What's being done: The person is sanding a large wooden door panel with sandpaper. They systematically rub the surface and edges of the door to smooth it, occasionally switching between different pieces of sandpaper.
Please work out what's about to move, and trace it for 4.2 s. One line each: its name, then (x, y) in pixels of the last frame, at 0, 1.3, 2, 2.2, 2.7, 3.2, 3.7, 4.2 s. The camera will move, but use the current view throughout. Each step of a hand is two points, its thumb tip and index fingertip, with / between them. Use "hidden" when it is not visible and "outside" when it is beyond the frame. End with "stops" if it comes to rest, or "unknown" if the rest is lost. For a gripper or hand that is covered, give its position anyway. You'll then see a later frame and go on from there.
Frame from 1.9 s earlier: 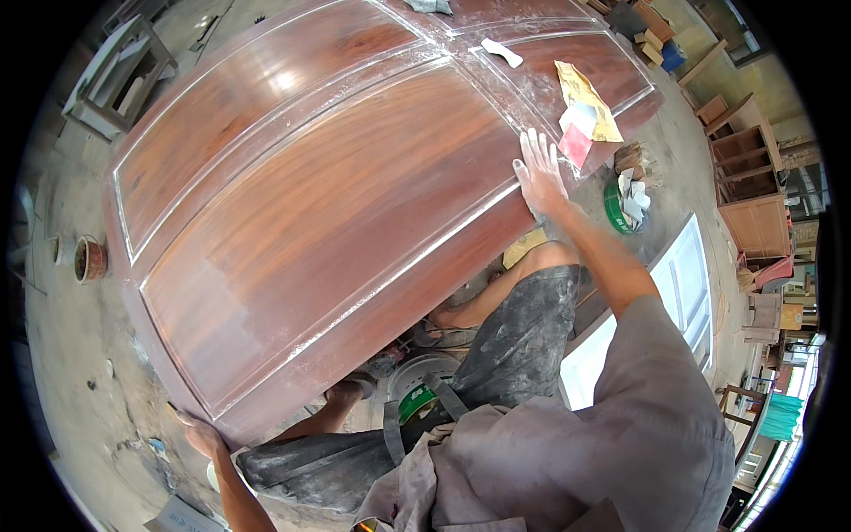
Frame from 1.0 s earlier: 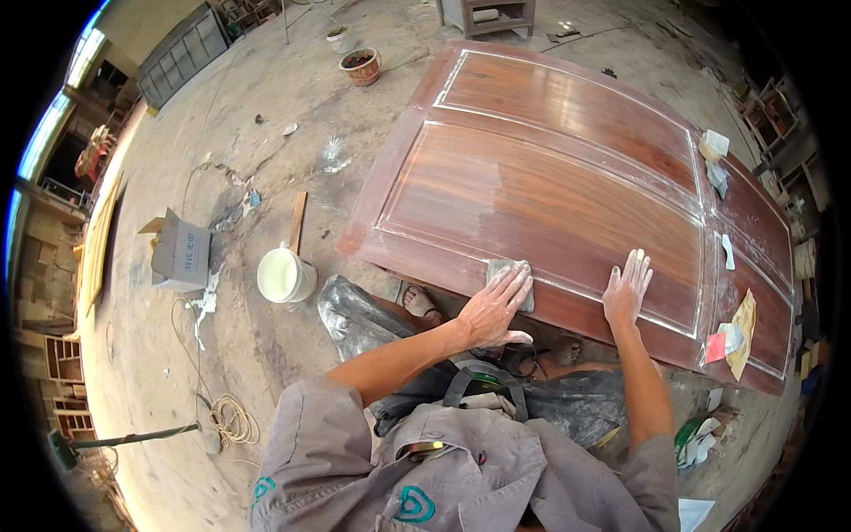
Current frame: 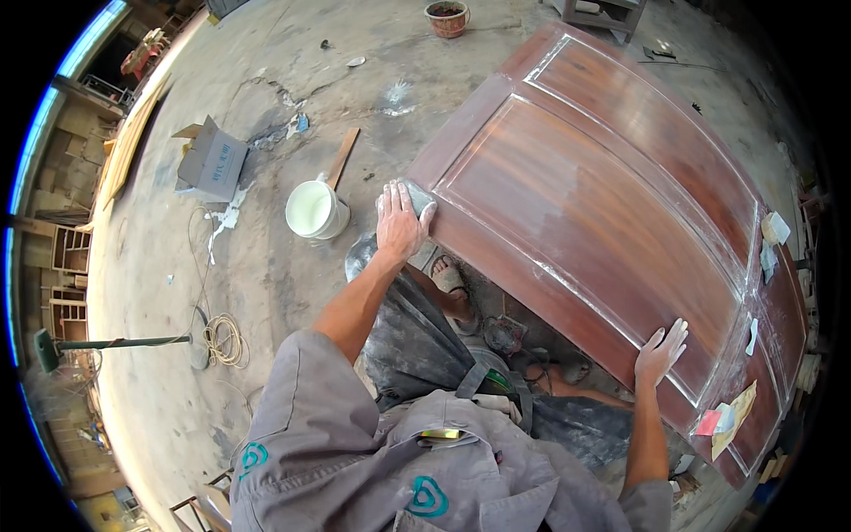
grey folded sandpaper pad: (416, 201) (408, 200) (549, 308) (462, 254) (483, 223) (479, 191) (485, 172) (519, 177)
left hand: (450, 219)/(415, 191) (463, 232)/(432, 200) (542, 339)/(555, 290) (441, 267)/(468, 240) (468, 242)/(487, 214) (504, 217)/(486, 184) (516, 197)/(493, 164) (547, 200)/(522, 163)

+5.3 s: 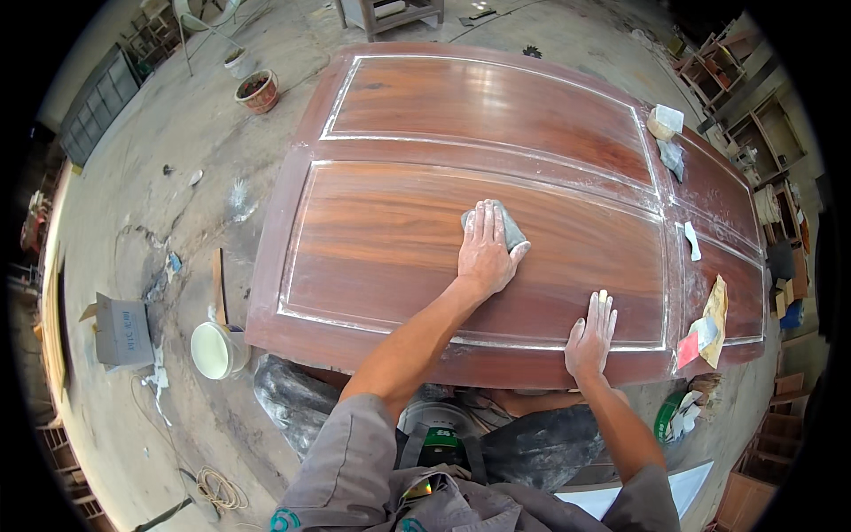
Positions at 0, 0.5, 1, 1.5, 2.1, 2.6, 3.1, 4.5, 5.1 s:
grey folded sandpaper pad: (497, 225) (487, 207) (494, 194) (454, 167) (497, 129) (536, 136) (524, 131) (511, 124) (489, 114)
left hand: (505, 242)/(473, 203) (495, 219)/(468, 185) (485, 204)/(486, 180) (443, 166)/(442, 150) (491, 133)/(489, 119) (536, 138)/(525, 120) (533, 142)/(515, 115) (534, 139)/(507, 109) (518, 129)/(488, 102)

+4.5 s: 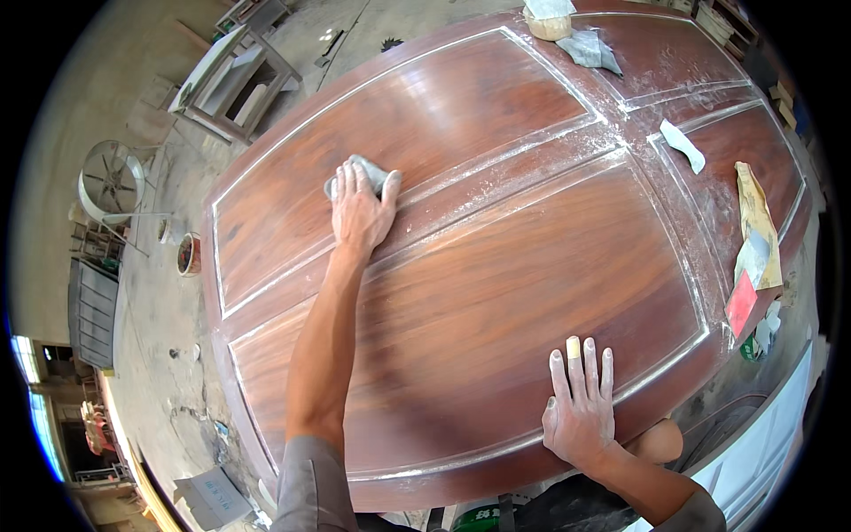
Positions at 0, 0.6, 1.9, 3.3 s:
grey folded sandpaper pad: (363, 178) (337, 183) (313, 285) (288, 310)
left hand: (394, 176)/(352, 161) (374, 177)/(331, 168) (324, 290)/(298, 274) (309, 311)/(281, 296)

